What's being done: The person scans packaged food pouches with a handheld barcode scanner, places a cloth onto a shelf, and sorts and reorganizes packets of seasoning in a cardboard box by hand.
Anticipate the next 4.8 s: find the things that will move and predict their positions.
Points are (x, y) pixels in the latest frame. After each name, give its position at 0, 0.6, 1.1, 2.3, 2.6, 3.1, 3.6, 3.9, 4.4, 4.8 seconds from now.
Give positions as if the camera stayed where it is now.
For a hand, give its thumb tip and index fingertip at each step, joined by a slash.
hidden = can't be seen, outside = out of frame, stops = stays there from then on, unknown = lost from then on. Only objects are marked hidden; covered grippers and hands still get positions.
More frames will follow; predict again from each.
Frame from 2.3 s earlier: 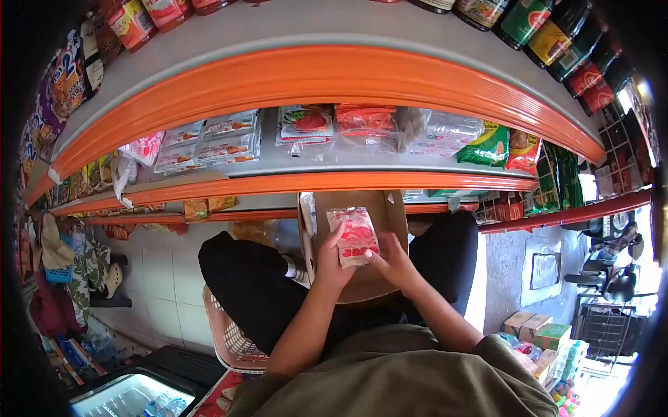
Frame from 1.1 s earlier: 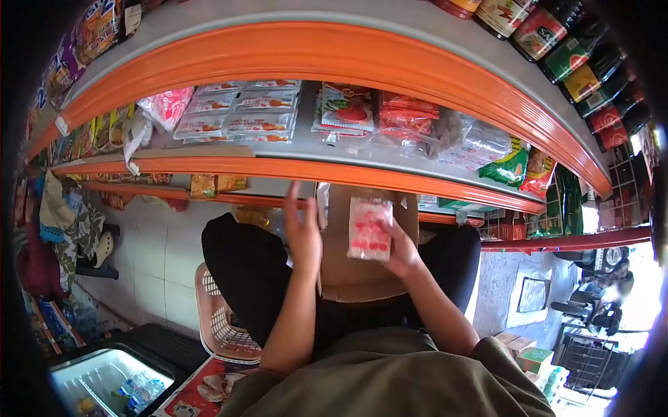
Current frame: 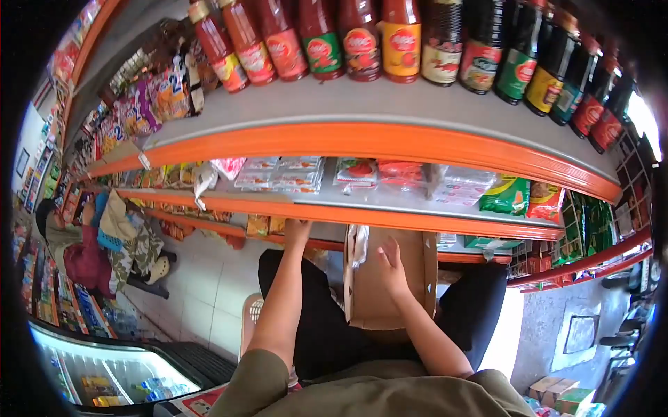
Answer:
red-and-white seasoning packet: hidden hidden (312, 261) (358, 282) (351, 273) (354, 268) (352, 267) (374, 270) (378, 285) (375, 292)
red-and-white seasoning packet: hidden hidden (315, 280) (392, 303) stops
left hand: (311, 213)/(302, 207) (312, 199)/(308, 197) (321, 273)/(325, 267) (346, 276)/(359, 265) (314, 270)/(348, 258) (319, 277)/(346, 263) (336, 280)/(349, 265) (321, 273)/(356, 258) (328, 272)/(362, 263) (333, 271)/(372, 263)
right hand: (379, 250)/(390, 236) (401, 254)/(398, 249) (354, 284)/(352, 267) (355, 300)/(365, 258) (347, 318)/(356, 272) (338, 314)/(347, 271) (367, 277)/(366, 262) (386, 262)/(391, 254) (398, 257)/(392, 264) (397, 262)/(386, 271)

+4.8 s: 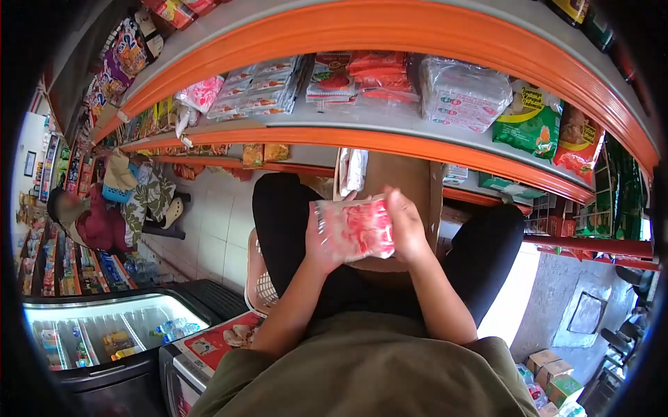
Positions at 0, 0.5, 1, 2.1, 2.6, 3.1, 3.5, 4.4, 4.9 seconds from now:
red-and-white seasoning packet: (355, 229) (365, 208) (346, 209) (378, 178) (360, 177) (359, 172) (357, 174) (365, 170) (365, 172)
left hand: (311, 202)/(359, 193) (349, 216)/(365, 210) (354, 208)/(352, 195) (337, 143)/(339, 141) (329, 141)/(346, 144) (332, 141)/(323, 135) (346, 155)/(337, 149) (352, 137)/(352, 134) (349, 134)/(350, 132)
right hand: (378, 196)/(367, 205) (381, 189)/(388, 187) (353, 198)/(361, 203) (375, 161)/(380, 158) (348, 157)/(355, 148) (350, 166)/(362, 146) (349, 160)/(362, 145) (350, 175)/(368, 156) (354, 175)/(372, 156)

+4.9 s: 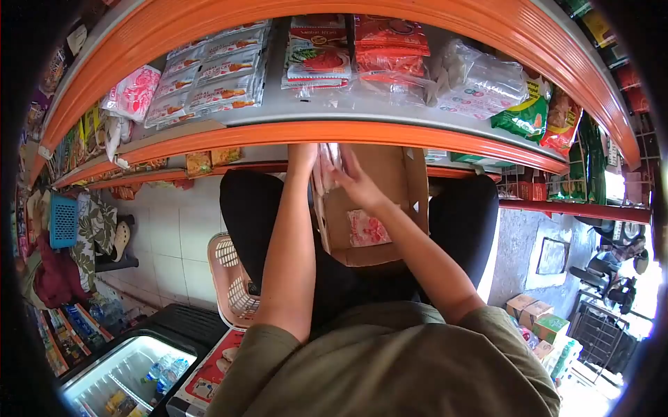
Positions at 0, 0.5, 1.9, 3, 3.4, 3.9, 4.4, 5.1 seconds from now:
red-and-white seasoning packet: (371, 227) (373, 231) (374, 195) (376, 193) (393, 225) (382, 165) (342, 160) (345, 162)
left hand: (316, 121)/(314, 118) (313, 126)/(321, 128) (341, 165)/(381, 150) (353, 165)/(402, 164) (372, 175)/(402, 192) (280, 129)/(288, 125) (284, 123)/(279, 121) (258, 122)/(264, 120)
right hand: (331, 169)/(344, 143) (390, 224)/(382, 209) (376, 289)/(405, 206) (364, 226)/(382, 183) (434, 175)/(413, 166) (393, 164)/(383, 151) (347, 163)/(357, 142) (380, 198)/(383, 175)

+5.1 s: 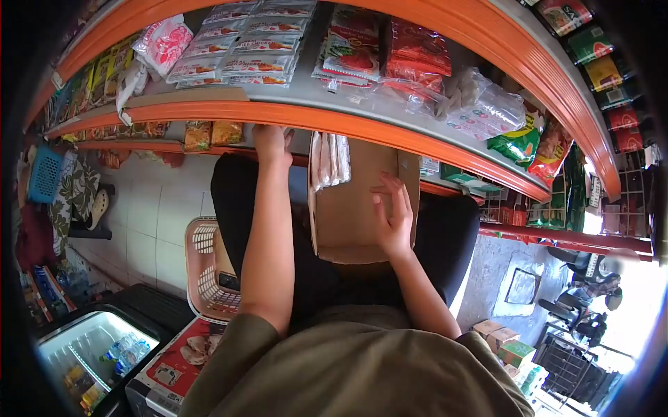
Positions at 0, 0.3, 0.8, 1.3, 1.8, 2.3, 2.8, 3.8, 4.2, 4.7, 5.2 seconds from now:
red-and-white seasoning packet: hidden (308, 142) (383, 184) (402, 196) (404, 204) (401, 205) (414, 206) (411, 219) (411, 233) (408, 212) (393, 228)
left hand: (273, 106)/(277, 107) (280, 134)/(285, 130) (355, 154)/(390, 159) (368, 171)/(425, 188) (380, 170)/(422, 190) (390, 189)/(410, 195) (377, 175)/(418, 208) (388, 206)/(403, 223) (397, 196)/(420, 204) (388, 210)/(398, 195) (392, 224)/(394, 203)
right hand: (378, 197)/(385, 176) (376, 195)/(376, 180) (395, 186)/(397, 166) (403, 202)/(399, 240) (447, 182)/(412, 223) (398, 177)/(389, 213) (397, 205)/(381, 232) (388, 249)/(388, 249) (443, 200)/(430, 203) (426, 187)/(433, 176) (466, 193)/(467, 188)

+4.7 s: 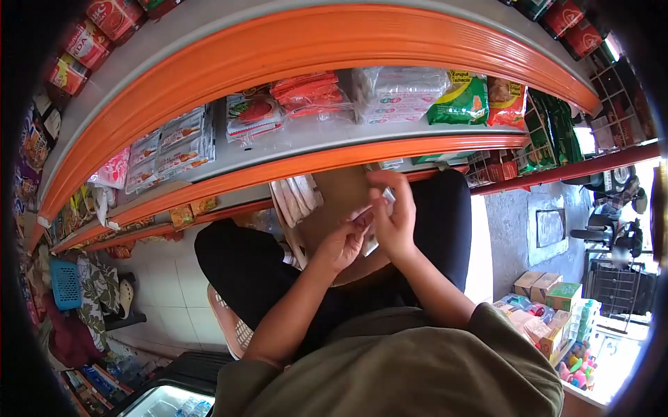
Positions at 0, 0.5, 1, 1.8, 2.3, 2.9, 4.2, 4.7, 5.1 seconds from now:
red-and-white seasoning packet: (374, 221) (379, 233) (372, 231) (335, 251) (340, 244) (339, 243) (343, 245) (342, 239) (343, 204)
left hand: (358, 223)/(364, 204) (377, 230)/(372, 209) (371, 216)/(374, 217) (334, 240)/(329, 241) (336, 232)/(337, 235) (339, 234)/(334, 231) (347, 236)/(338, 231) (338, 225)/(332, 222) (311, 193)/(319, 183)
right hand: (376, 193)/(377, 180) (429, 177)/(429, 170) (388, 196)/(381, 203) (345, 248)/(344, 241) (344, 233)/(345, 234) (343, 226)/(347, 229) (346, 225)/(345, 224) (344, 213)/(345, 213) (349, 224)/(349, 208)

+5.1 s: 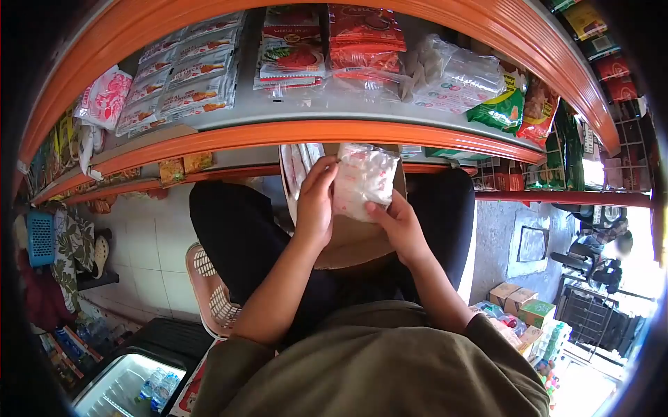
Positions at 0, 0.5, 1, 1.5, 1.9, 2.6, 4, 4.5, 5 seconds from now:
red-and-white seasoning packet: (364, 182) (369, 185) (363, 186) (365, 184) (327, 167) stops
red-and-white seasoning packet: hidden hidden hidden hidden hidden hidden (241, 157) (282, 215) (432, 199)
red-and-white seasoning packet: hidden hidden hidden hidden hidden hidden hidden (270, 173) (369, 224)
left hand: (333, 165)/(341, 155) (346, 160)/(386, 159) (354, 172)/(372, 167) (315, 152)/(319, 155) (266, 135)/(274, 132) (292, 121)/(285, 113) (216, 152)/(224, 146) (238, 205)/(258, 184) (352, 168)/(377, 185)
right hand: (367, 205)/(367, 188) (393, 210)/(400, 181) (379, 189)/(383, 160) (374, 185)/(367, 164) (323, 143)/(323, 141) (328, 151)/(333, 135) (425, 222)/(418, 219) (380, 210)/(365, 203) (451, 183)/(439, 177)

